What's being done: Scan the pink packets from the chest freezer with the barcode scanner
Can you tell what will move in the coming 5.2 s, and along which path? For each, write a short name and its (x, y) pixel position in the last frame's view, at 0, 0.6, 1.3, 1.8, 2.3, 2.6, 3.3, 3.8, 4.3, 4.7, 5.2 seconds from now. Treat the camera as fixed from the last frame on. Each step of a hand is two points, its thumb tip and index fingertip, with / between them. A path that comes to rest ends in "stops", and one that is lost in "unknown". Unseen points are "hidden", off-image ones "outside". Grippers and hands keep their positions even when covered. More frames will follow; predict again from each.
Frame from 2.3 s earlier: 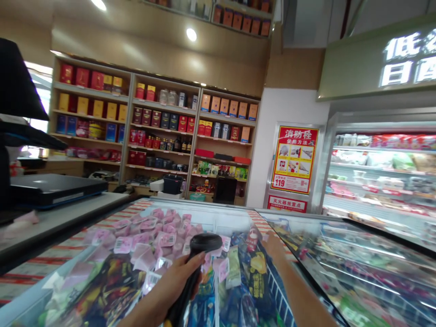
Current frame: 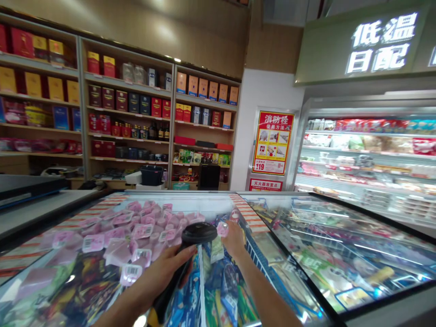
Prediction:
black handheld barcode scanner: (185, 259) (162, 246) (126, 260) (154, 260) (160, 259) (159, 257) (138, 257) (127, 260) (164, 242) (171, 251) (141, 248)
small pink packet: (223, 229) (251, 226) (254, 239) stops
small pink packet: hidden hidden (193, 234) (214, 223) (222, 220) (227, 219) (248, 222) (247, 224) (247, 224) (247, 224) hidden
small pink packet: hidden hidden hidden hidden hidden hidden hidden (194, 225) (213, 221) (214, 221) (245, 224)
left hand: (197, 245)/(192, 266) (175, 232)/(171, 252) (144, 243)/(140, 260) (168, 244)/(164, 261) (173, 243)/(171, 260) (172, 242)/(169, 260) (154, 241)/(147, 262) (146, 241)/(141, 258) (176, 227)/(172, 242) (186, 235)/(179, 252) (159, 229)/(153, 246)
right hand: (227, 234)/(224, 225) (251, 230)/(255, 224) (194, 239)/(195, 231) (214, 229)/(217, 219) (224, 226)/(228, 218) (229, 225)/(232, 218) (246, 225)/(251, 211) (196, 229)/(197, 218) (216, 227)/(219, 209) (218, 226)/(220, 210) (248, 229)/(246, 221)

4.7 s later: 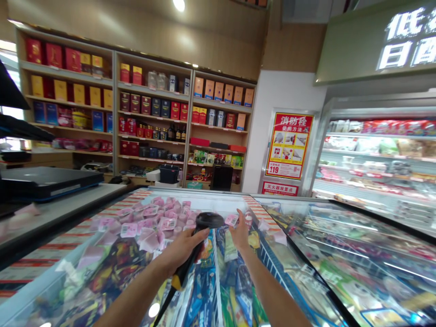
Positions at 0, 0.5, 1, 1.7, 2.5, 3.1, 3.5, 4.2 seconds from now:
black handheld barcode scanner: (197, 242) (172, 237) (161, 240) (186, 243) (173, 243) (154, 245) (165, 244) (188, 244)
small pink packet: (231, 220) (261, 226) (266, 224) (266, 224) hidden hidden hidden hidden
small pink packet: hidden (216, 217) (216, 217) (227, 217) (267, 226) stops
small pink packet: hidden hidden hidden hidden hidden (209, 218) (219, 217) (225, 220)
left hand: (210, 229)/(204, 243) (186, 222)/(180, 236) (176, 226)/(171, 241) (199, 230)/(193, 246) (186, 229)/(181, 246) (170, 231)/(163, 249) (178, 230)/(174, 249) (199, 230)/(196, 249)
right hand: (234, 225)/(237, 210) (263, 231)/(261, 223) (222, 223)/(221, 210) (231, 223)/(231, 213) (269, 229)/(269, 222) (210, 221)/(211, 208) (223, 223)/(220, 213) (229, 227)/(231, 210)

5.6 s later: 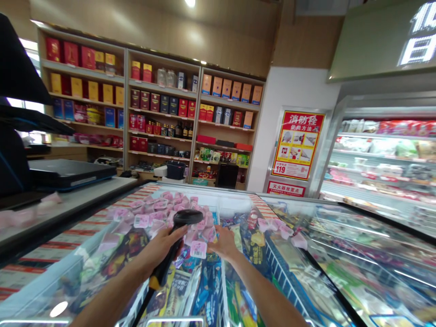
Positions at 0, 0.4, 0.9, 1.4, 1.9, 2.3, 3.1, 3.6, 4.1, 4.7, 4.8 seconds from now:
black handheld barcode scanner: (176, 239) (184, 232) (201, 235) (196, 233) (168, 238) (168, 242) (191, 239) (190, 238) (174, 237) (182, 239) (190, 239)
small pink packet: (211, 234) (230, 223) (234, 219) (240, 221) (267, 226) (267, 226) hidden hidden hidden hidden hidden
small pink packet: (198, 249) (198, 249) (198, 249) (198, 249) (198, 249) (198, 248) (236, 220) (245, 220) (273, 230) stops
left hand: (190, 226)/(185, 243) (197, 218)/(191, 233) (214, 223)/(209, 238) (207, 220)/(203, 234) (184, 224)/(177, 238) (182, 227)/(176, 241) (205, 229)/(198, 249) (202, 227)/(196, 246) (185, 225)/(182, 240) (194, 228)/(189, 245) (203, 229)/(196, 247)
right hand: (210, 243)/(212, 229) (231, 228)/(230, 218) (236, 226)/(236, 213) (242, 226)/(244, 216) (240, 226)/(241, 220) (207, 241)/(207, 246) (243, 219)/(242, 224) (253, 219)/(250, 223) (245, 219)/(246, 211) (227, 224)/(227, 215) (233, 223)/(235, 214)

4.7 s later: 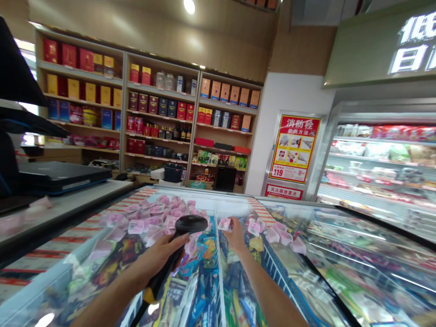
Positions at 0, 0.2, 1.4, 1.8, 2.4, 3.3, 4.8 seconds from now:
black handheld barcode scanner: (178, 246) (187, 247) (162, 245) (169, 246) (181, 242) (158, 245) (153, 249)
small pink packet: hidden hidden (213, 220) (221, 219) (236, 221) (247, 229) hidden
small pink packet: hidden hidden hidden hidden hidden (195, 229) (245, 226)
left hand: (191, 235)/(185, 253) (200, 236)/(192, 254) (178, 232)/(169, 251) (183, 233)/(176, 252) (193, 230)/(187, 250) (174, 231)/(165, 249) (169, 236)/(162, 254)
right hand: (225, 229)/(225, 219) (231, 228)/(233, 218) (213, 224)/(212, 213) (223, 216)/(220, 216) (235, 218)/(233, 217) (200, 236)/(196, 229) (188, 258)/(194, 242)

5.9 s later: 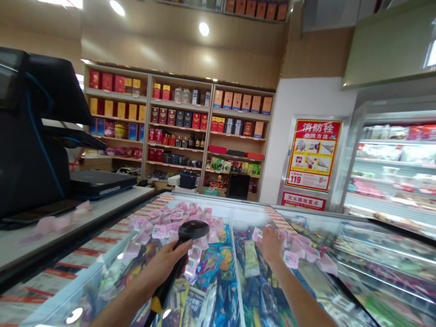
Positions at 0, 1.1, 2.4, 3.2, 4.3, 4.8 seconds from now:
black handheld barcode scanner: (181, 253) (184, 251) (171, 249) (195, 253) (179, 249) (182, 249)
small pink packet: hidden hidden (212, 225) (235, 232) (256, 235) (256, 235)
left hand: (194, 240)/(188, 257) (198, 240)/(191, 257) (185, 237)/(179, 255) (208, 241)/(202, 256) (192, 235)/(187, 251) (195, 237)/(188, 252)

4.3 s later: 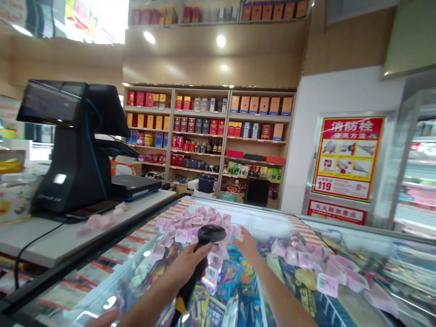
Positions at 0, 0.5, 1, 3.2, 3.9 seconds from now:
black handheld barcode scanner: (201, 256) (203, 256) (214, 256) (206, 253) (186, 258)
small pink packet: (238, 233) (246, 234) (255, 235) hidden hidden
left hand: (213, 243)/(208, 258) (216, 245)/(209, 260) (227, 243)/(222, 260) (220, 240)/(214, 257) (199, 244)/(194, 264)
right hand: (237, 238)/(242, 227) (247, 232)/(245, 228) (259, 232)/(257, 230) (281, 244)/(277, 247) (223, 252)/(218, 241)

